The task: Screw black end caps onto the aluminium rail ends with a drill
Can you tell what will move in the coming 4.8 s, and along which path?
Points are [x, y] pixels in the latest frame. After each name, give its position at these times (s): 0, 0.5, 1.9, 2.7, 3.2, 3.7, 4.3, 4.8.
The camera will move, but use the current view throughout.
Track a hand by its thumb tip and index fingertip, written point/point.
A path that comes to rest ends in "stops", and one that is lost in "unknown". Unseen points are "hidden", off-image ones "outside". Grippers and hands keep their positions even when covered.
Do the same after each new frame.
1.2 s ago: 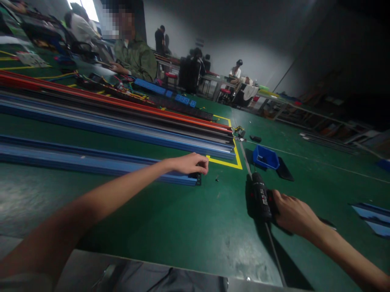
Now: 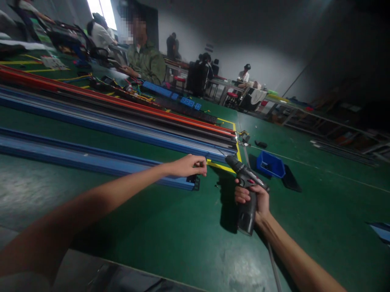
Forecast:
black cordless drill: [247, 185] [249, 190] [248, 193] [251, 194] [253, 192] [253, 193] [252, 195] [252, 196]
small dark screw: hidden [205, 156] [206, 157] [207, 159] [209, 158] [207, 159] [204, 160] [198, 168]
left hand: [208, 171]/[205, 172] [205, 153]/[201, 153] [204, 157]/[200, 154] [206, 163]/[205, 150] [200, 172]/[201, 173] [199, 177]/[196, 179] [191, 174]/[189, 178] [191, 176]/[190, 178]
right hand: [251, 188]/[242, 179] [253, 196]/[240, 190] [254, 199]/[241, 195] [256, 199]/[242, 196] [258, 197]/[246, 195] [258, 197]/[246, 197] [258, 198]/[246, 198] [255, 197]/[244, 202]

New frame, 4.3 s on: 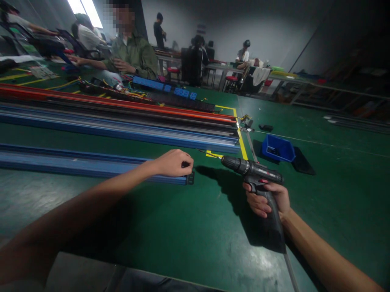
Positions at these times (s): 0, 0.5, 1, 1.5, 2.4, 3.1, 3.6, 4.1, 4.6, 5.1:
black cordless drill: [258, 183] [258, 185] [259, 189] [257, 192] [256, 192] stops
small dark screw: [202, 151] [197, 161] [193, 173] [191, 182] [190, 182] hidden hidden hidden hidden hidden
right hand: [264, 186]/[251, 188] [261, 186]/[249, 192] [260, 189]/[250, 197] [258, 194]/[247, 201] [257, 195]/[247, 202] [254, 196]/[242, 203] [257, 200]/[245, 207] [257, 204]/[246, 208] stops

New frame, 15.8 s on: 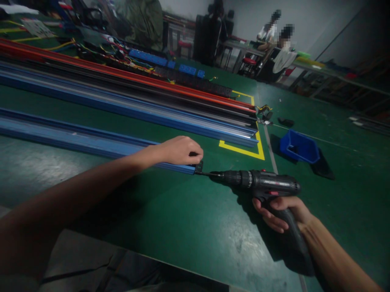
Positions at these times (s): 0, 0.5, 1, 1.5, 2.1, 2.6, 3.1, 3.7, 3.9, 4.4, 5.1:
black cordless drill: [272, 194] [272, 194] [272, 194] [272, 194] [272, 194] [271, 194] [271, 194] [271, 189] [271, 187] [270, 179] [270, 175]
blue aluminium rail with black end cap: [99, 142] [98, 142] [98, 142] [99, 142] [100, 143] [100, 142] [105, 143] [105, 140] [101, 138] [102, 135] [100, 134]
right hand: [272, 205]/[258, 205] [272, 206]/[260, 206] [271, 205]/[257, 205] [272, 205]/[259, 205] [272, 205]/[257, 205] [272, 205]/[258, 206] [272, 204]/[258, 205] [273, 200]/[260, 201] [273, 196]/[260, 199] [274, 187]/[263, 190] [273, 184]/[262, 186]

